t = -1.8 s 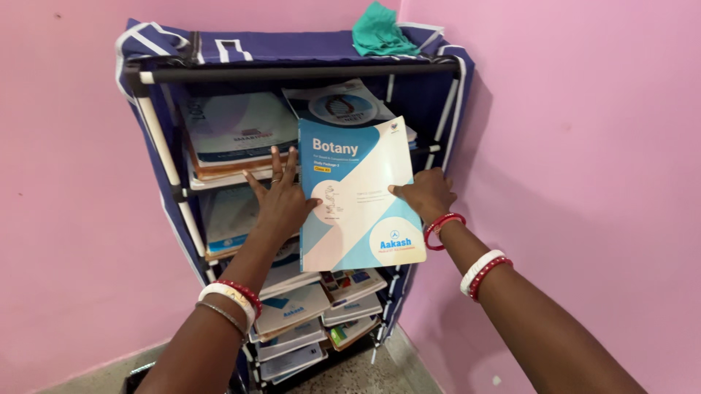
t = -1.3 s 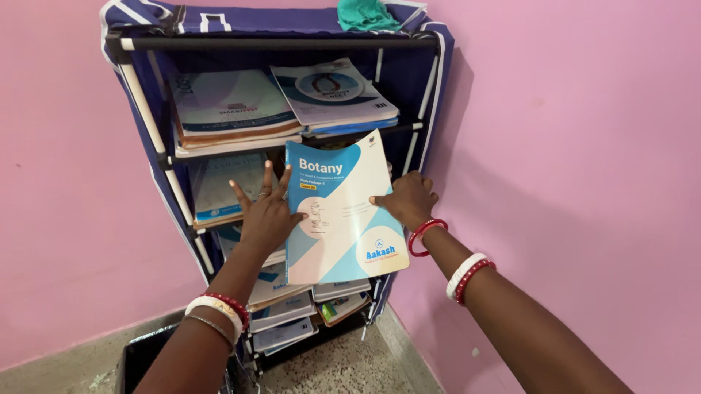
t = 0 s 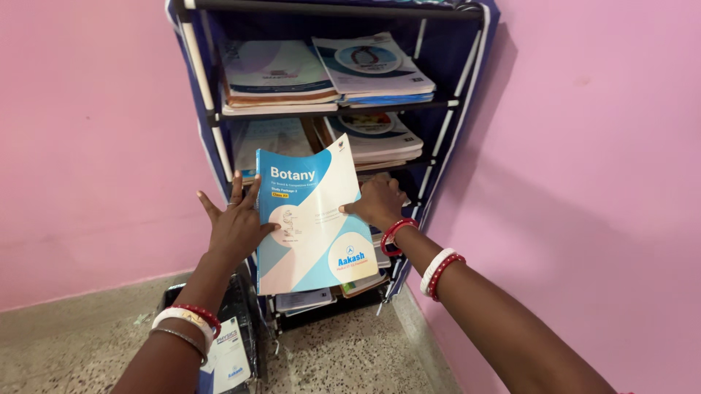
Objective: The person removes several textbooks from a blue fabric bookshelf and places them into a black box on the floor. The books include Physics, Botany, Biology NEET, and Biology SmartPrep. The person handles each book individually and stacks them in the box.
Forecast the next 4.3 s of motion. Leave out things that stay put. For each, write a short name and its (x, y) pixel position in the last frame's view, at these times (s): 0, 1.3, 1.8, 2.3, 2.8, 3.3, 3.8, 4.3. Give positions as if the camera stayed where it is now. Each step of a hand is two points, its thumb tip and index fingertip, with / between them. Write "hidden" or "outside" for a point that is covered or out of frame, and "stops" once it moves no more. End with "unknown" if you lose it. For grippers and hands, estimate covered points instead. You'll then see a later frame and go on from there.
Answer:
blue and white Botany textbook: (313, 217) (211, 258) (198, 260) (194, 268) (199, 278) (209, 294) (217, 301) (221, 312)
left hand: (277, 229)/(253, 233) (173, 271)/(152, 274) (160, 271)/(135, 281) (156, 280)/(137, 290) (164, 290)/(144, 300) (178, 300)/(160, 310) (190, 310)/(177, 312) (196, 323)/(183, 329)
right hand: (340, 214)/(364, 204) (230, 250)/(252, 237) (214, 250)/(236, 240) (208, 253)/(226, 243) (213, 263)/(229, 252) (222, 278)/(235, 268) (230, 290)/(243, 278) (233, 302)/(245, 294)

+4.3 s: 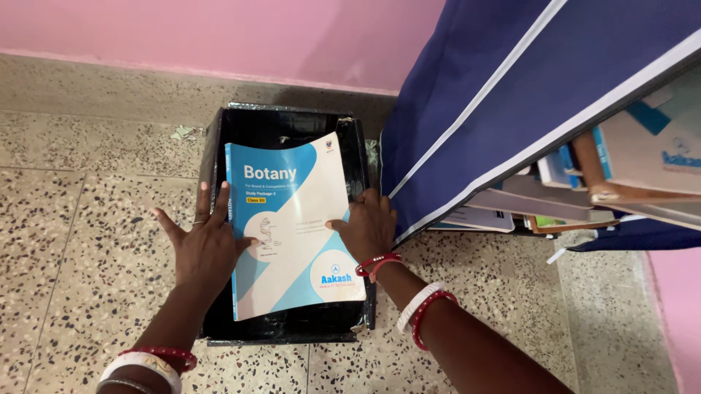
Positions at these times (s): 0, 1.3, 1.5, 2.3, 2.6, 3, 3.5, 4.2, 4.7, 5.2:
blue and white Botany textbook: (294, 224) (291, 259) (291, 259) (291, 259) (291, 259) (291, 259) hidden hidden hidden hidden
left hand: (254, 244)/(226, 243) (336, 246)/(323, 190) (373, 252)/(353, 179) outside unknown
right hand: (329, 226)/(351, 216) (371, 229)/(399, 190) (421, 221)/(446, 189) outside unknown

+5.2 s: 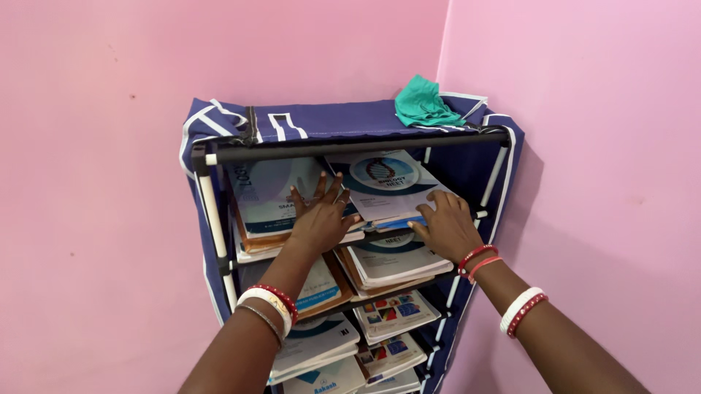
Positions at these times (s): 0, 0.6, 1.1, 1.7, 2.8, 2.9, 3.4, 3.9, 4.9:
Biology NEET textbook with DNA cover: (389, 183) (389, 183) (389, 183) (394, 184) (390, 191) (391, 192) (392, 196) (397, 199) (396, 209)
left hand: (356, 218)/(346, 194) (362, 196)/(349, 191) (364, 196)/(345, 190) (368, 195)/(346, 200) (365, 188)/(340, 206) (363, 195)/(337, 207) (361, 197)/(330, 196) (357, 204)/(336, 207) (361, 216)/(332, 202)
right hand: (412, 225)/(421, 209) (416, 199)/(423, 188) (411, 187)/(417, 185) (412, 189)/(428, 181) (414, 197)/(428, 185) (415, 198)/(428, 188) (416, 205)/(431, 199) (415, 212)/(436, 200) (423, 215)/(440, 218)

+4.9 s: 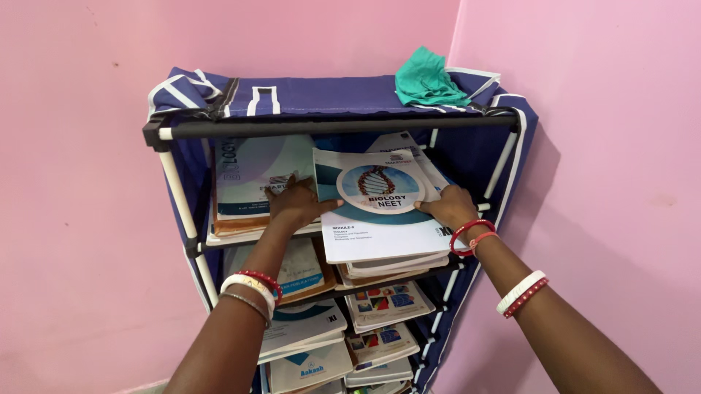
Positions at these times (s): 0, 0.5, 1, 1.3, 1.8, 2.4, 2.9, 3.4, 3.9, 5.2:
Biology NEET textbook with DNA cover: (382, 201) (386, 204) (385, 206) (384, 208) (392, 218) (397, 235) (395, 271) (377, 281) (357, 288) (284, 363)
left hand: (345, 206)/(318, 189) (343, 207)/(322, 213) (341, 210)/(316, 217) (342, 210)/(327, 208) (345, 218)/(326, 221) (348, 251)/(326, 248) (346, 290)/(317, 292) (326, 309)/(297, 309) (304, 316)/(277, 310) (222, 393)/(196, 392)
right hand: (414, 209)/(434, 213) (423, 203)/(434, 212) (418, 209)/(440, 210) (416, 212)/(434, 218) (423, 221)/(436, 229) (434, 241)/(451, 246) (435, 272)/(453, 272) (418, 285)/(429, 281) (396, 296)/(412, 289) (325, 376)/(357, 353)

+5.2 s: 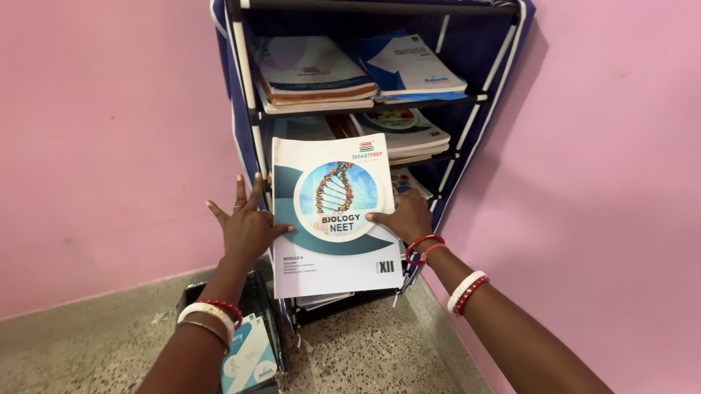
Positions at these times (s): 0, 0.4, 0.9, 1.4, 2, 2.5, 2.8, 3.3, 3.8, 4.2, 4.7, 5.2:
Biology NEET textbook with DNA cover: (334, 214) (301, 231) (274, 244) (255, 256) (246, 272) (240, 295) (245, 313) (251, 321) (259, 334) (261, 330) (247, 342) (247, 342)
left hand: (292, 232)/(271, 232) (260, 251)/(238, 253) (228, 258)/(206, 260) (211, 266)/(189, 271) (197, 277)/(177, 282) (194, 297)/(176, 305) (202, 312)/(185, 319) (211, 321)/(200, 329) (221, 345)/(217, 349) (226, 338)/(221, 339) (247, 326)/(232, 320) (256, 299)/(242, 287)
right hand: (366, 221)/(387, 210) (333, 233)/(354, 222) (299, 240)/(319, 229) (275, 247)/(292, 237) (259, 256)/(275, 248) (248, 271)/(266, 263) (251, 286)/(267, 277) (257, 299)/(271, 291) (268, 314)/(282, 302) (270, 319)/(286, 300) (268, 312)/(275, 289) (268, 296)/(271, 277)

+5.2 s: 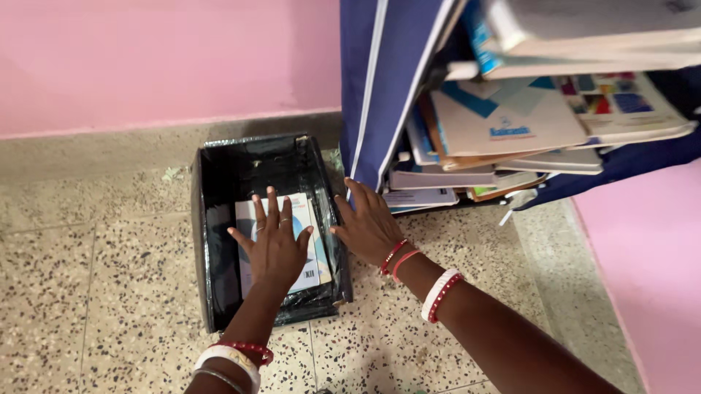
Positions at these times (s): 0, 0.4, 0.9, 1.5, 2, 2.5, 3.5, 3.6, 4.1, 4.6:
left hand: (309, 228)/(285, 201) (349, 219)/(316, 173) (447, 211)/(405, 144) unknown
right hand: (331, 230)/(339, 195) (362, 240)/(376, 172) (464, 224)/(510, 118) unknown

